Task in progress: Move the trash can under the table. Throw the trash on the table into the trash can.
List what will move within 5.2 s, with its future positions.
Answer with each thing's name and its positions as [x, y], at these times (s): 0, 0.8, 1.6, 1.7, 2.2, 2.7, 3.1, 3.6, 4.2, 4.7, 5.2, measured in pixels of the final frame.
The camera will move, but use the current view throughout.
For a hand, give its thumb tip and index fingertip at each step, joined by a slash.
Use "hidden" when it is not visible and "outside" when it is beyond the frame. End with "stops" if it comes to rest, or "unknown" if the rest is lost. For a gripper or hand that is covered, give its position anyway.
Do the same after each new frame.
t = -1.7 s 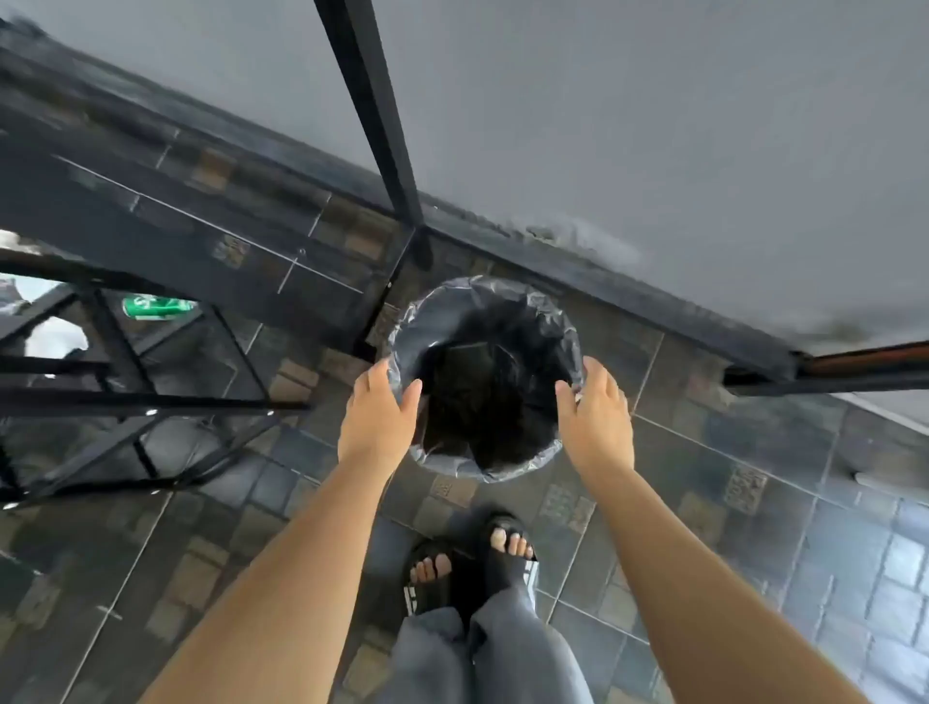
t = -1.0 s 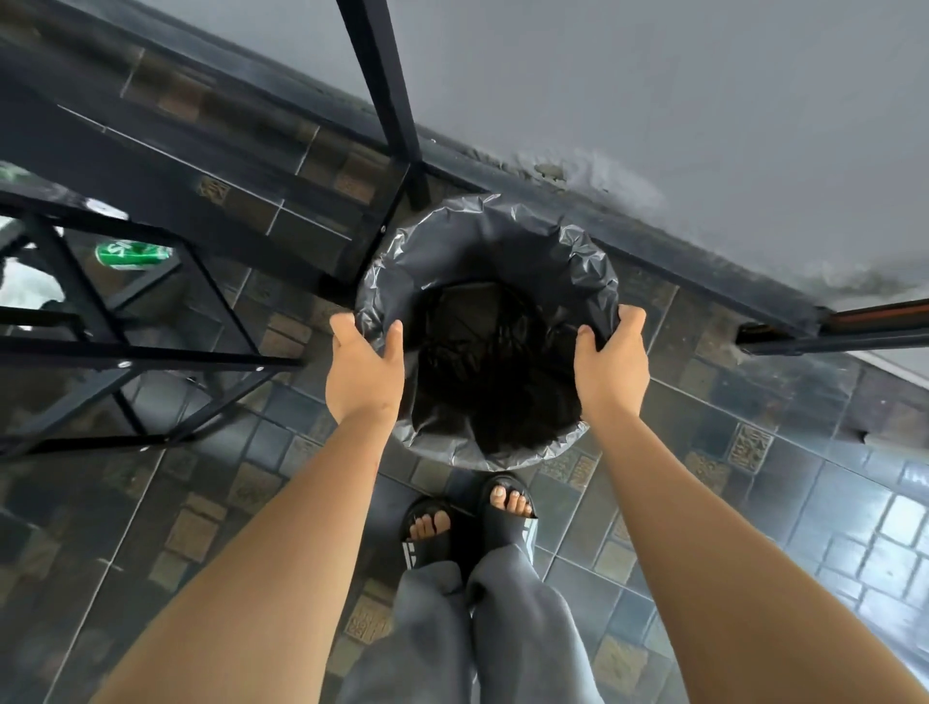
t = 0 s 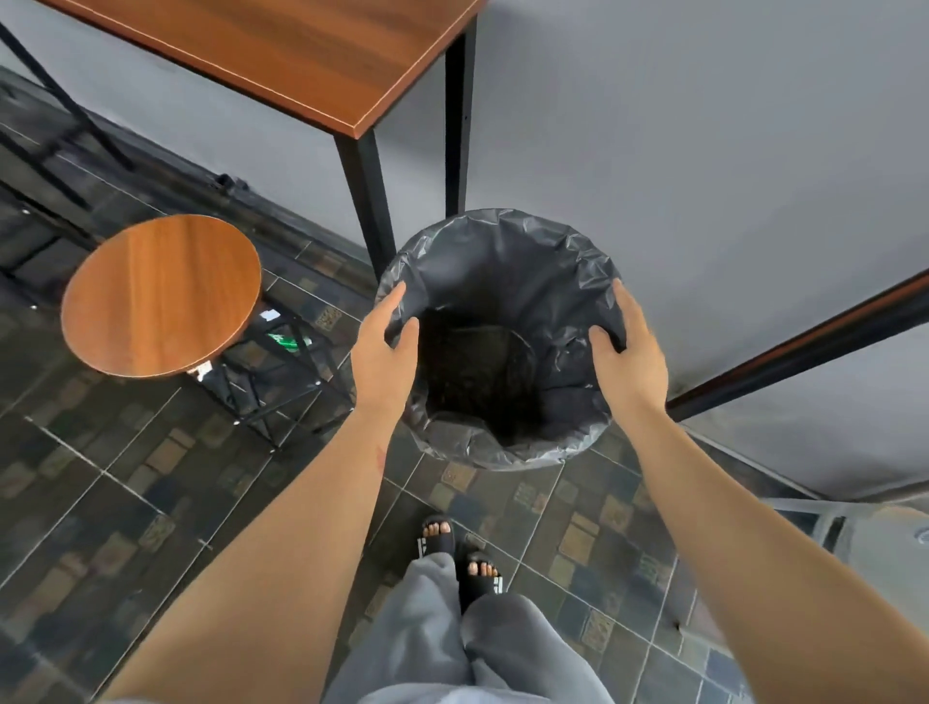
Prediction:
trash can with black liner: [502, 340] [237, 451] outside outside outside outside outside outside outside outside outside
white paper cup: hidden outside outside outside outside outside outside outside outside outside [13, 163]
left hand: [412, 320]/[403, 286] [98, 483]/[47, 450] outside outside outside outside outside outside outside outside outside
right hand: [602, 325]/[621, 279] [354, 377]/[297, 318] outside outside outside outside outside [9, 111]/[21, 68] outside outside outside

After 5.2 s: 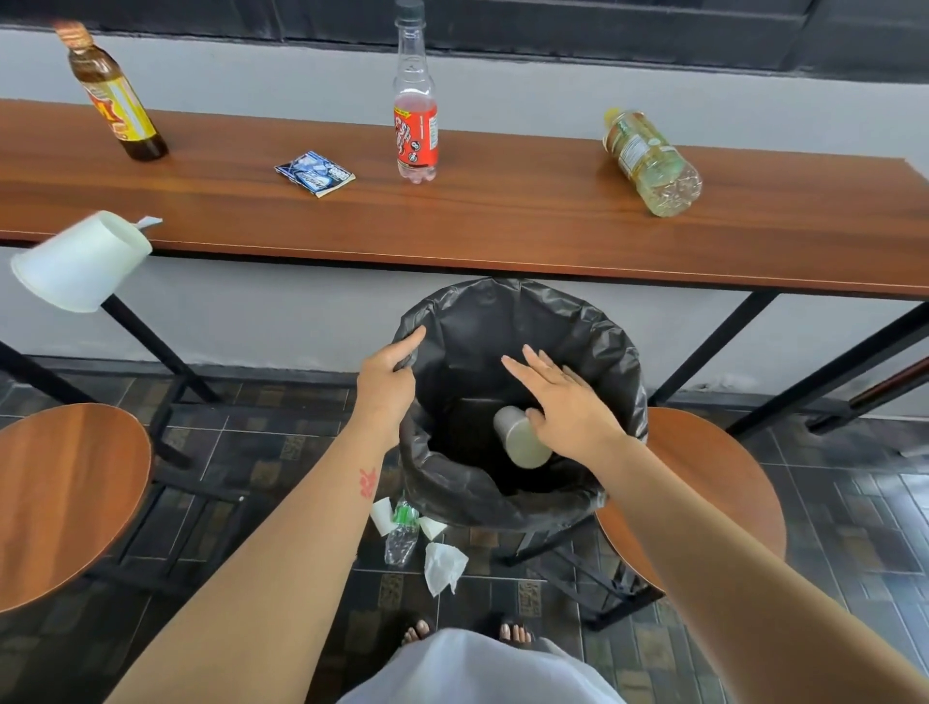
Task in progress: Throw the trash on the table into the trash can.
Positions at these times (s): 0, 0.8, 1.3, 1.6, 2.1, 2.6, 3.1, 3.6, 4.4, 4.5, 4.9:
trash can with black liner: [520, 404] [568, 374] [570, 373] [555, 391] [447, 429] [430, 444] [407, 395] [412, 373] [384, 373] [368, 380] [327, 412]
white paper cup: [521, 437] [374, 432] stops
yellow-capped plastic tea bottle: [650, 161] [650, 161] [650, 155] [620, 188] [488, 342] [406, 450] [388, 376] stops
clear bottle with red label: [415, 109] [415, 109] [415, 109] [415, 109] [415, 109] [415, 109] [415, 109] [415, 109] [327, 190] [296, 257] [297, 381]
left hand: [404, 372]/[420, 327] [461, 340]/[478, 296] [461, 353]/[473, 311] [441, 380]/[454, 331] [319, 442]/[328, 378] [288, 443]/[296, 385] [284, 390]/[295, 334] [291, 369]/[304, 323] [256, 397]/[257, 340] [234, 401]/[236, 345] [179, 414]/[188, 353]
right hand: [534, 404]/[508, 353] [627, 213]/[669, 168] [656, 202]/[669, 151] [630, 228]/[652, 176] [525, 340]/[536, 301] [444, 454]/[427, 416] [414, 313]/[418, 273] [391, 172]/[450, 120] [333, 278]/[320, 203] [325, 334]/[287, 270] [344, 415]/[343, 372]

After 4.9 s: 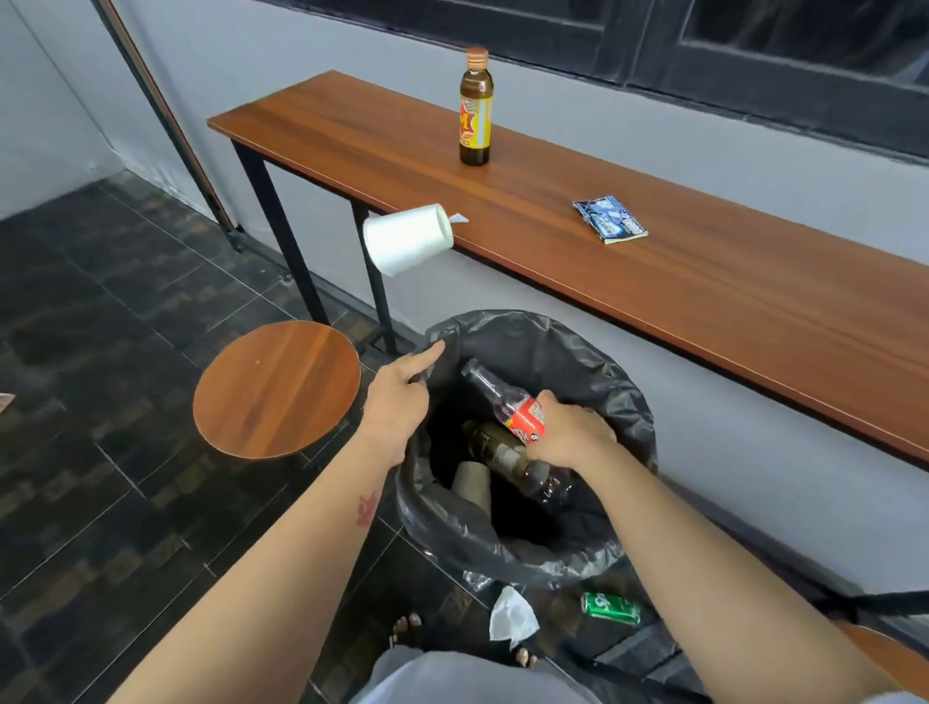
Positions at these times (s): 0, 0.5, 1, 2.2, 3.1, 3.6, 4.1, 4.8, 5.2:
trash can with black liner: [525, 447] [521, 440] [525, 425] [506, 426] [425, 411] [420, 385] [423, 385] [422, 365] [431, 348]
clear bottle with red label: [511, 405] [473, 388] stops
small blue packet: [610, 219] [610, 219] [610, 219] [482, 339] [414, 369] stops
white paper cup with tape: [408, 238] [408, 238] [408, 238] [408, 238] [408, 238] [483, 174] [456, 362] [416, 418] [416, 418]
left hand: [413, 387]/[442, 341] [422, 366]/[446, 331] [432, 360]/[459, 321] [402, 375]/[425, 331] [313, 374]/[342, 325] [317, 342]/[348, 301] [327, 328]/[357, 292] [332, 312]/[358, 276] [334, 301]/[366, 268]
right hand: [528, 451]/[542, 409] [539, 379]/[541, 360] [578, 255]/[612, 221] [508, 348]/[509, 334] [424, 279]/[409, 194] [438, 195]/[491, 162] [422, 370]/[433, 315] [413, 273]/[431, 230] [451, 177]/[491, 139]

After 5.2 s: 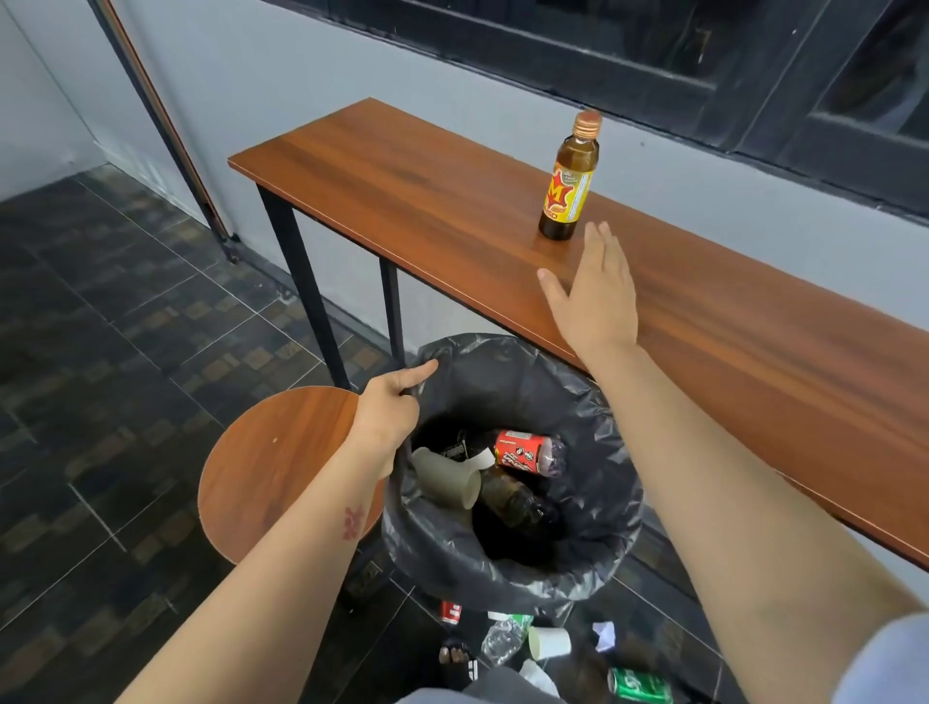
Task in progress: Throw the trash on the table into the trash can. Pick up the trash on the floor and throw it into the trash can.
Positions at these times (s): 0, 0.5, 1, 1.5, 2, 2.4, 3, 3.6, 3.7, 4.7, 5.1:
trash can with black liner: [512, 472] [512, 451] [510, 463] [491, 594] outside outside outside outside outside [368, 697] [368, 697]
brown glass bottle with yellow label: [569, 179] [571, 172] [542, 233] [450, 547] [364, 673] stops
left hand: [393, 407]/[430, 363] [399, 385]/[429, 349] [388, 404]/[423, 360] [352, 510]/[393, 458] [362, 632]/[407, 575] [380, 690]/[424, 635] outside outside outside outside/[312, 691] [407, 683]/[385, 661]
right hand: [545, 265]/[595, 221] [543, 199]/[586, 177] [509, 266]/[550, 242] [445, 576]/[484, 540] [527, 701]/[567, 625] outside/[659, 703] outside outside/[507, 693] outside/[492, 682] [429, 661]/[422, 630] [436, 658]/[440, 627]

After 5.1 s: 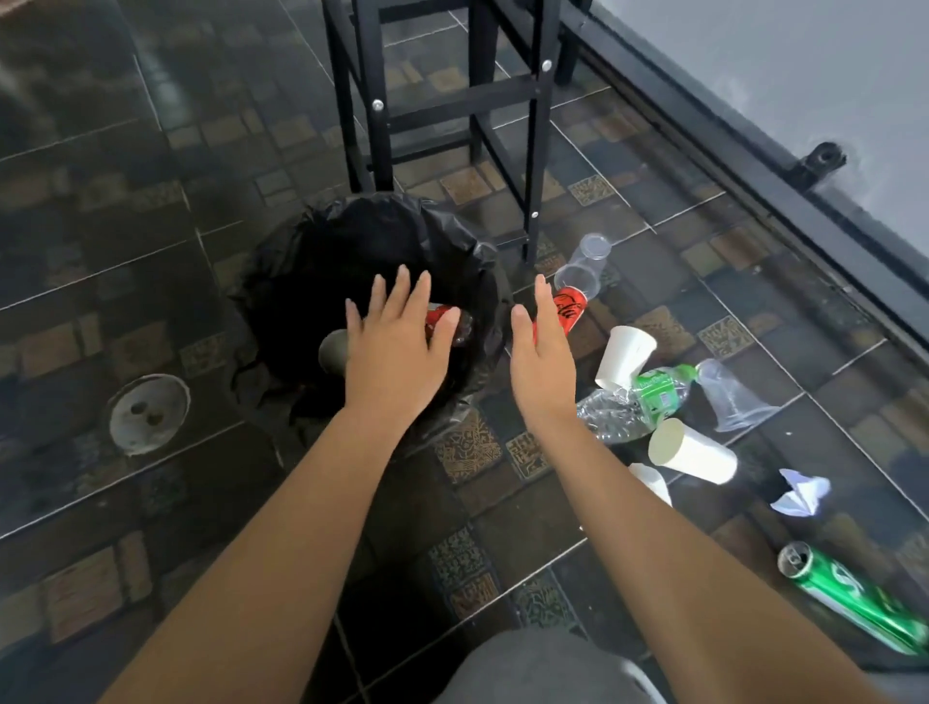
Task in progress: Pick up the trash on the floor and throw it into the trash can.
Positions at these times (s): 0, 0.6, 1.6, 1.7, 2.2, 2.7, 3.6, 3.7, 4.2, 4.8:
red cola can: [566, 309] [566, 309] [565, 297] [576, 288] [588, 207] [346, 293] [336, 356] stops
white paper cup: [626, 359] [626, 359] [642, 324] [648, 323] [652, 243] [419, 244] [375, 296] stops
crushed clear bottle with green label: [636, 404] [636, 404] [636, 404] [636, 404] [636, 404] [636, 404] [636, 404] [636, 404] [636, 404] [636, 345]
left hand: [448, 309]/[421, 271] [580, 386]/[561, 345] [580, 329]/[558, 286] [593, 321]/[567, 278] [607, 257]/[557, 193] [385, 326]/[336, 288] [611, 304]/[585, 269] [605, 330]/[580, 297] [607, 310]/[570, 275] [602, 253]/[577, 232]
right hand: [518, 306]/[539, 274] [636, 382]/[673, 355] [625, 335]/[686, 300] [632, 333]/[694, 296] [635, 264]/[704, 226] [427, 278]/[446, 203] [631, 359]/[658, 319] [624, 394]/[648, 341] [637, 401]/[628, 344] [641, 367]/[638, 343]

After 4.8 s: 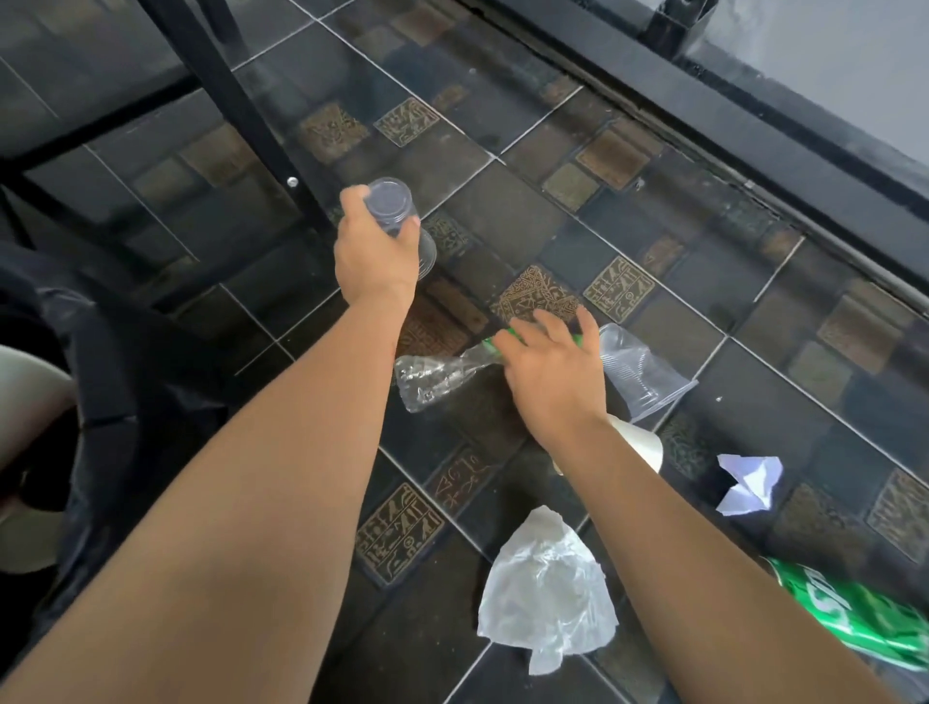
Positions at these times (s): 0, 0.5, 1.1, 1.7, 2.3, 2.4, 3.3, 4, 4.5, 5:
trash can with black liner: [80, 450] [80, 450] [80, 450] [80, 450] [22, 459] [17, 459] [398, 309] [314, 280] stops
clear plastic cup: [398, 225] [354, 208] outside outside [246, 302] stops
crushed clear bottle with green label: [476, 363] [478, 313] outside outside [407, 308] stops
left hand: [411, 218]/[367, 194] [384, 194]/[307, 159] outside outside outside outside [178, 275]/[71, 214] [260, 280]/[209, 218] [661, 472]/[646, 394] [595, 475]/[617, 406]
right hand: [512, 370]/[501, 337] [548, 333]/[546, 313] [201, 233]/[200, 136] outside [110, 459]/[148, 310] [130, 442]/[147, 308] [572, 306]/[634, 215] [604, 342]/[645, 275] [735, 499]/[766, 442] [714, 501]/[716, 438]

